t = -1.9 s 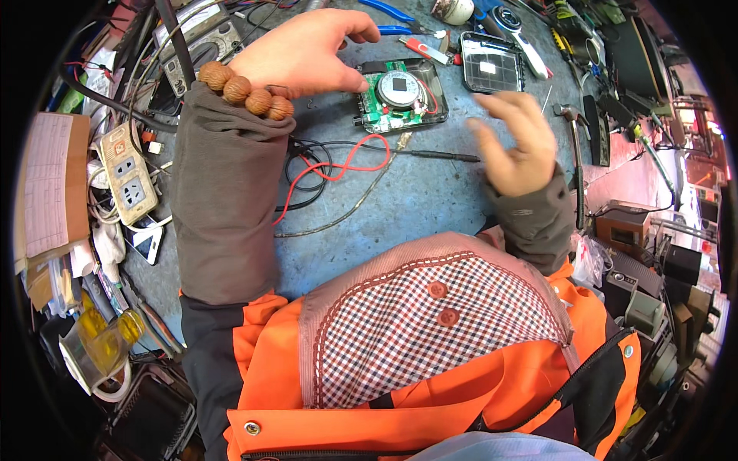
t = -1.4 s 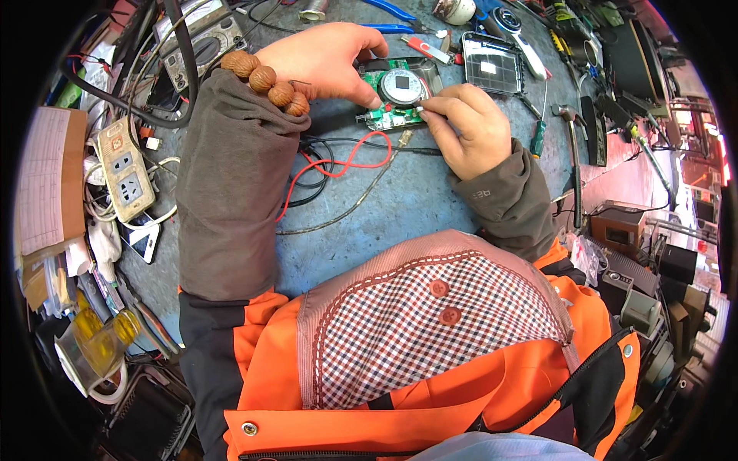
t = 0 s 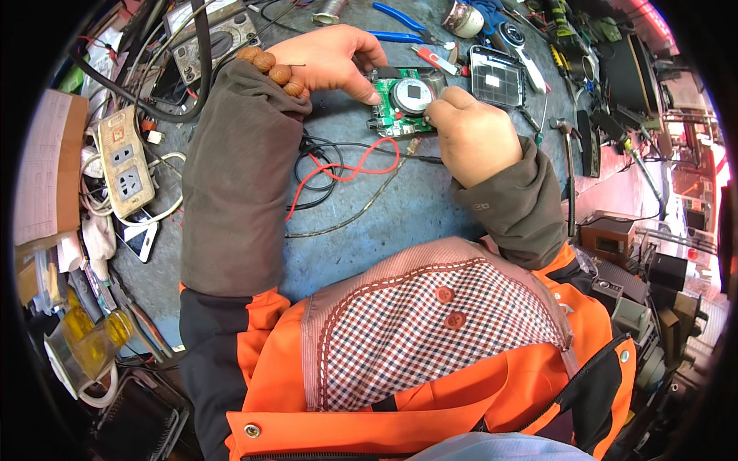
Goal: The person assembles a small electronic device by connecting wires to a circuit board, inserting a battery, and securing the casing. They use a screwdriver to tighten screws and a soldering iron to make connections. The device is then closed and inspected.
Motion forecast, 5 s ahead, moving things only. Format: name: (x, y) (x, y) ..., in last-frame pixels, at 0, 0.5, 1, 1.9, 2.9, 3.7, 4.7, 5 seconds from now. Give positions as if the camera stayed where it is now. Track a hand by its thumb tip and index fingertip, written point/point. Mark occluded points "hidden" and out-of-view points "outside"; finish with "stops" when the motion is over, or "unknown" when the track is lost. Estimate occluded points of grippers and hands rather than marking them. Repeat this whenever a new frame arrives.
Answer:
open electronic device with green circuit board and speaker: (409, 101) (416, 99) (378, 81) (408, 100) stops
claw hammer: (570, 169) (570, 169) (545, 142) (507, 268) (512, 229) (558, 155) (533, 140) (533, 140)
left hand: (368, 100)/(381, 69) (372, 97)/(381, 70) (338, 61)/(344, 48) (277, 68)/(272, 63) (320, 74)/(314, 67) (321, 79)/(316, 74) (324, 82)/(318, 76) (327, 84)/(322, 78)
right hand: (440, 124)/(437, 119) (487, 153)/(491, 122) (536, 174)/(530, 183) (487, 261)/(484, 270) (485, 226)/(489, 240) (564, 184)/(561, 165) (537, 195)/(530, 193) (536, 199)/(530, 199)

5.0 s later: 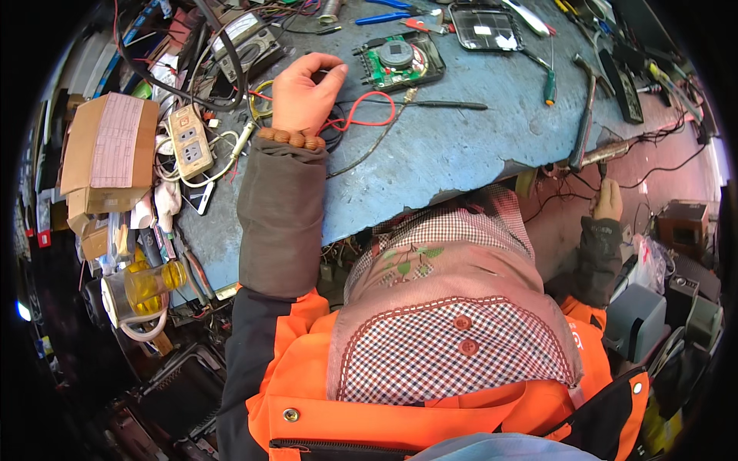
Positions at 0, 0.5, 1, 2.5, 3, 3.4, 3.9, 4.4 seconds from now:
blue battery pack with wire connector: hidden hidden hidden outside outside outside outside (405, 2)
black power plug with cord: (603, 169) (603, 194) hidden hidden hidden hidden hidden hidden
left hand: (345, 68)/(341, 64) (331, 67)/(327, 63) (376, 126)/(377, 120) (289, 2)/outside (288, 2)/outside (292, 4)/outside (312, 2)/outside (387, 23)/(389, 13)
right hand: (604, 180)/(598, 182) (599, 196)/(590, 195) (568, 174)/(565, 172) outside outside outside outside (424, 11)/outside

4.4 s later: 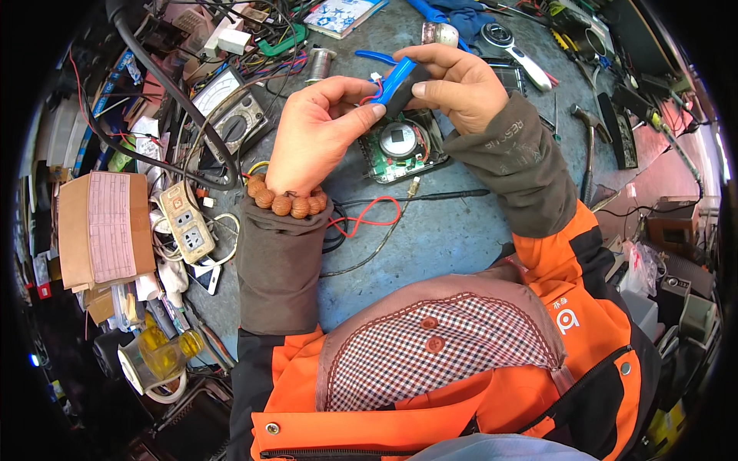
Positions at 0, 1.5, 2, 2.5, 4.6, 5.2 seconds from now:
blue battery pack with wire connector: (399, 84) (259, 244) (220, 249) (220, 243) (278, 239) (294, 224)
black multimeter probe with lead: (453, 195) (426, 201) (317, 256) hidden (308, 152) (325, 125)
red multimeter probe with lead: hidden hidden (260, 263) (253, 245) (284, 139) (305, 111)
left hand: (380, 108)/(381, 92) (215, 189)/(252, 189) (190, 206)/(200, 199) (174, 210)/(206, 197) (258, 186)/(276, 196) (221, 139)/(218, 130)
right hand: (416, 88)/(394, 58) (441, 201)/(434, 190) (335, 225)/(298, 229) (297, 265)/(287, 261) (267, 149)/(262, 140) (281, 119)/(276, 119)

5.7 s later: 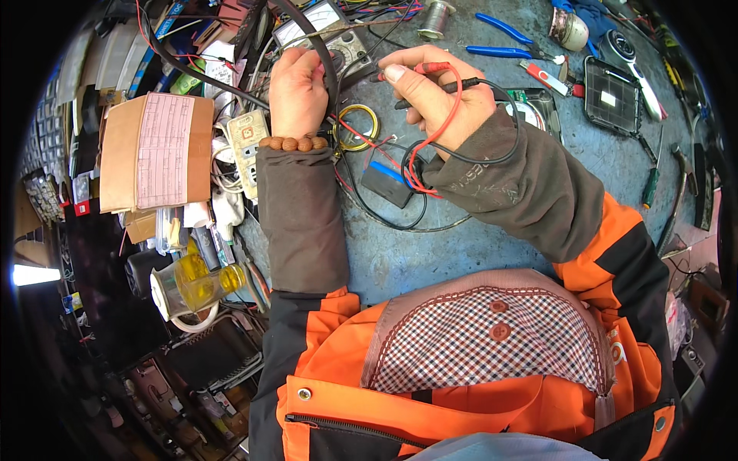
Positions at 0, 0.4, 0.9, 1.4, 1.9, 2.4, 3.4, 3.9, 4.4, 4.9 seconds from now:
blue battery pack with wire connector: (387, 182) (387, 182) (389, 181) (395, 180) (394, 179) (393, 179) (273, 166) (517, 146) (573, 112) (558, 118)
black multimeter probe with lead: (450, 89) (456, 85) (468, 125) (464, 131) (464, 132) (457, 134) hidden hidden hidden (423, 147)
red multimeter probe with lead: (417, 70) (405, 72) (442, 96) (442, 101) (442, 101) (434, 104) (375, 171) stops
left hand: (315, 67)/(326, 53) (352, 125)/(340, 115) (388, 140)/(389, 132) (393, 143)/(393, 132) unknown
right hand: (389, 73)/(377, 67) (379, 80)/(363, 58) (423, 98)/(417, 94) (419, 101)/(420, 100) (416, 104)/(419, 102) (415, 112)/(416, 113) (415, 156)/(378, 130) (407, 130)/(396, 82) (561, 112)/(542, 83) (550, 109)/(526, 81)

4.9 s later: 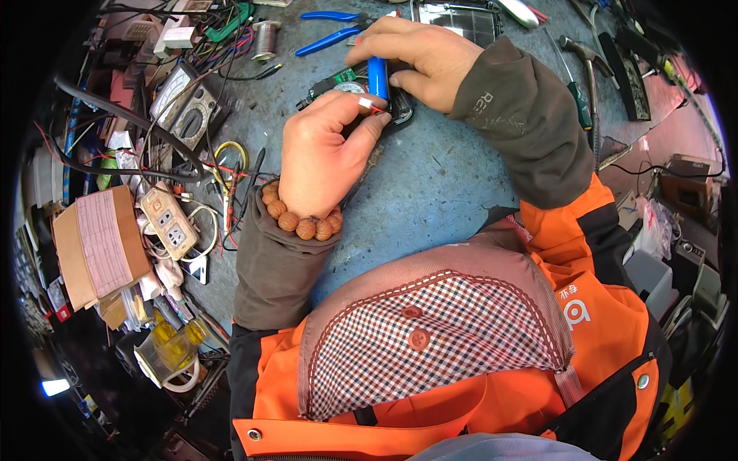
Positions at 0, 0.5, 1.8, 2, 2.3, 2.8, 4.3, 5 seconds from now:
open electronic device with green circuit board and speaker: (355, 92) (355, 92) (355, 92) (355, 92) (355, 92) (355, 92) (350, 107) (350, 106)
blue battery pack with wire connector: (378, 80) (379, 69) (378, 83) (380, 88) (378, 89) (369, 83) (357, 75) (357, 75)
left hand: (383, 118)/(381, 105) (382, 115)/(383, 102) (358, 116)/(362, 96) (358, 116)/(363, 98) (358, 118)/(363, 100) (335, 130)/(339, 113) (334, 136)/(340, 122) (343, 134)/(344, 127)
right hand: (398, 71)/(355, 57) (387, 67)/(353, 32) (402, 99)/(356, 54) (404, 99)/(355, 58) (403, 101)/(359, 61) (385, 107)/(349, 63) unknown

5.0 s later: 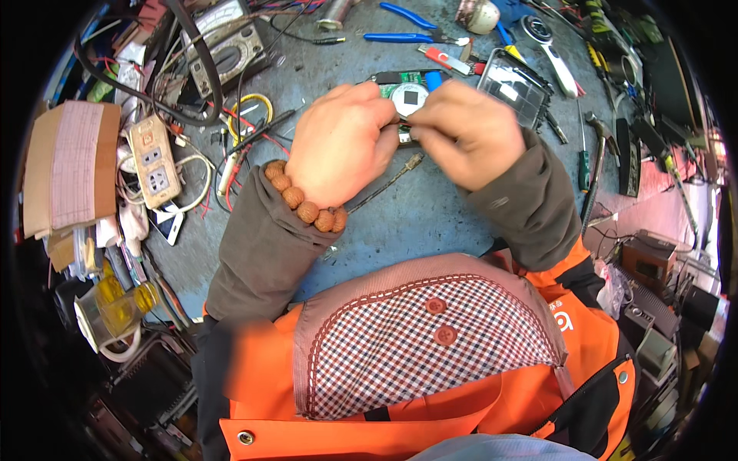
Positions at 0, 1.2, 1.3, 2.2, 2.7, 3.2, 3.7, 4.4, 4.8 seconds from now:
open electronic device with green circuit board and speaker: (408, 104) (430, 100) (424, 92) (418, 105) stops
blue battery pack with wire connector: (434, 81) (454, 96) (450, 94) (446, 99) stops
translucent dark plastic case cover: (513, 89) (521, 81) (516, 82) (499, 90) (514, 101) (443, 58) (456, 52) (392, 10) (364, 7)
left hand: (389, 127)/(391, 121) (428, 128)/(435, 109) (432, 131)/(438, 113) (426, 123)/(426, 110) (340, 44)/(344, 30) (374, 56)/(382, 51) (368, 67)/(364, 45) (377, 35)/(373, 42) (367, 33)/(377, 39)
right hand: (429, 124)/(422, 113) (474, 102)/(478, 83) (496, 95)/(499, 83) (523, 106)/(550, 77) (544, 96)/(556, 73) (485, 78)/(471, 56) (503, 69)/(493, 44) (438, 27)/(449, 2) (416, 52)/(408, 25)

